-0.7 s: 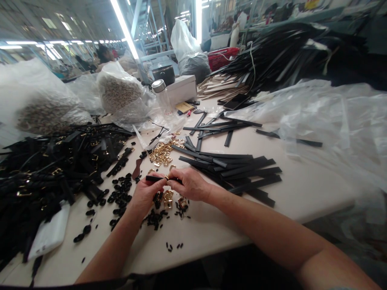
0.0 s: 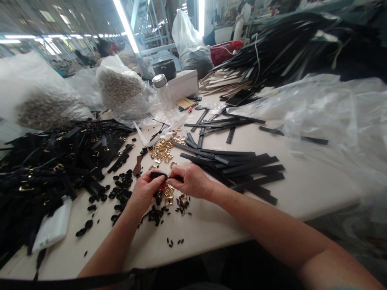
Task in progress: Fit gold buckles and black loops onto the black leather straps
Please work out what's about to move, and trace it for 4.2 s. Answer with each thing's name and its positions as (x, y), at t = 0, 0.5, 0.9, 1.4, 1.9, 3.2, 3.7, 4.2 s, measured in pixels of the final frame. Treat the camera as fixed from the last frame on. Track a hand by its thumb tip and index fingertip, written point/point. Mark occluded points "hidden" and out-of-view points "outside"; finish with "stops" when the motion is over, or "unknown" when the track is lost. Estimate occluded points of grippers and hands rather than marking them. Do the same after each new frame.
black leather strap with gold buckle: (164, 176) (165, 180) (164, 178) (170, 164) (166, 151) (151, 161) (153, 163) (155, 161)
small black loop: hidden hidden hidden hidden hidden (161, 191) (153, 175) (157, 172)
left hand: (165, 177)/(163, 177) (164, 182)/(167, 173) (160, 179)/(160, 173) (162, 179)/(161, 181) (172, 178)/(171, 181) (158, 192)/(155, 193) (160, 179)/(151, 182) (157, 172)/(156, 172)
right hand: (169, 181)/(173, 183) (169, 180)/(175, 182) (168, 174)/(170, 174) (167, 175)/(167, 172) (165, 174)/(162, 173) (169, 176)/(172, 182) stops

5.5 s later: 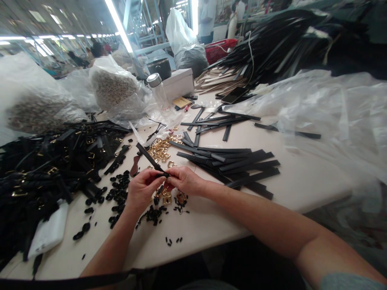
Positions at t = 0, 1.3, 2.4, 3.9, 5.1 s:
black leather strap with gold buckle: (152, 161) (146, 172) (145, 174) (144, 177) (148, 173)
right hand: (166, 180)/(163, 184) (168, 175)/(172, 181) (168, 178)/(170, 183) (168, 179)/(173, 185) (170, 175)/(171, 177)

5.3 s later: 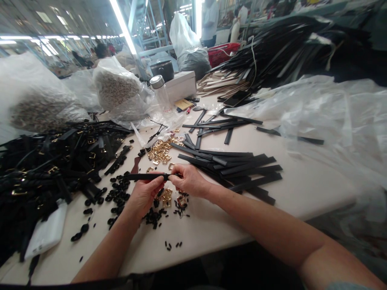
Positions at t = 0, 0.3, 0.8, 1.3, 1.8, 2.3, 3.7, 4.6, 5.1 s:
right hand: (171, 178)/(172, 180) (169, 180)/(173, 184) (165, 184)/(165, 178) (167, 180)/(166, 179) (167, 179)/(167, 182) (168, 176)/(168, 179) (166, 180)/(166, 168) (172, 182)/(174, 183) (168, 172)/(170, 182)

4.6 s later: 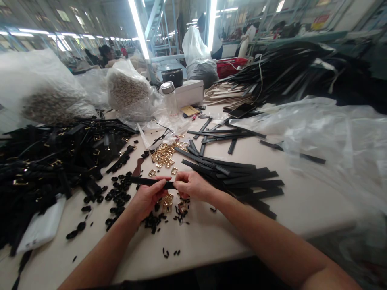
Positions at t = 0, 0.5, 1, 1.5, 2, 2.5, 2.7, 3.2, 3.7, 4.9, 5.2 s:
black leather strap with gold buckle: (152, 183) (153, 183) (150, 180) (151, 177) (154, 177) (152, 179) (152, 179) (154, 175) (154, 168) (116, 167) (55, 161)
small black loop: (169, 185) (166, 185) (164, 180) (167, 180) (167, 182) (170, 182) (170, 182) (169, 177) (167, 175) (132, 165) hidden
left hand: (166, 181)/(167, 179) (164, 181)/(165, 181) (162, 176)/(159, 177) (163, 179)/(164, 175) (164, 180)/(163, 177) (169, 182)/(167, 180) (171, 183)/(168, 180) (165, 176)/(163, 175) (164, 176)/(164, 170) (123, 164)/(124, 163) (44, 161)/(48, 158)
right hand: (174, 187)/(177, 188) (172, 177)/(173, 187) (167, 185)/(168, 178) (168, 179)/(170, 183) (169, 181)/(172, 187) (172, 180)/(176, 185) (172, 178)/(176, 185) (172, 171)/(173, 177) (170, 176)/(172, 178) (179, 174)/(177, 169) (191, 159)/(192, 154)

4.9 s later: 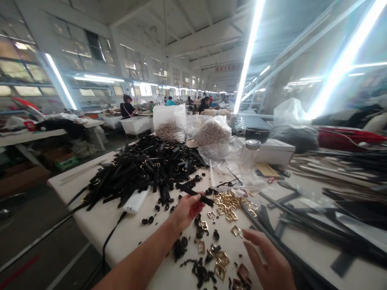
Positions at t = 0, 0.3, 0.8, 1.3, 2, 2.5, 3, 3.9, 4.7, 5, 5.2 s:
black leather strap with gold buckle: (195, 194) (162, 166) hidden hidden hidden hidden hidden hidden hidden hidden hidden
black leather strap: hidden (258, 234) (259, 237) (250, 241) (239, 239) (245, 242) (242, 244) (241, 249) (245, 254) (236, 245) (238, 245)
left hand: (200, 195)/(200, 194) (159, 163)/(160, 162) (146, 165)/(144, 162) (231, 238)/(231, 223) (168, 165)/(175, 165) (149, 155)/(151, 155) (176, 186)/(174, 180) (229, 235)/(229, 228) (235, 249)/(238, 250) (220, 217)/(218, 211) (227, 230)/(223, 219)
right hand: (249, 244)/(246, 234) (266, 235)/(266, 227) (261, 241)/(263, 242) (250, 242)/(248, 241) (243, 244)/(243, 247) (246, 242)/(244, 243) (238, 250)/(241, 229) (233, 249)/(235, 240) (233, 249)/(237, 253) (234, 249)/(238, 251) (234, 249)/(237, 248)

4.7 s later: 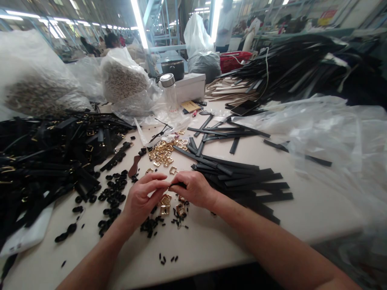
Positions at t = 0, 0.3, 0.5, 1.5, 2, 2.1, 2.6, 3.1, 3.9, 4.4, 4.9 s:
black leather strap: (177, 184) (171, 183) (172, 182) (182, 171) (182, 173) (182, 173) (181, 176) (177, 179) (176, 183) (175, 183) (177, 178)
small black loop: hidden hidden hidden (157, 187) (158, 186) (159, 186) (161, 182) (163, 178) (169, 183) hidden hidden
left hand: (166, 188)/(170, 187) (143, 172)/(144, 167) (156, 178)/(155, 170) (150, 170)/(151, 166) (156, 187)/(158, 186) (158, 186)/(159, 187) (160, 184)/(159, 183) (168, 183)/(160, 182) (169, 182)/(169, 181) (174, 183)/(169, 184) (167, 189)/(163, 190)
right hand: (168, 188)/(172, 188) (169, 188)/(173, 186) (170, 187)/(172, 184) (178, 172)/(182, 176) (177, 173)/(182, 176) (177, 174)/(182, 176) (175, 177)/(180, 178) (172, 180)/(177, 182) (170, 184)/(176, 186) (170, 181)/(167, 169) (174, 180)/(177, 182)

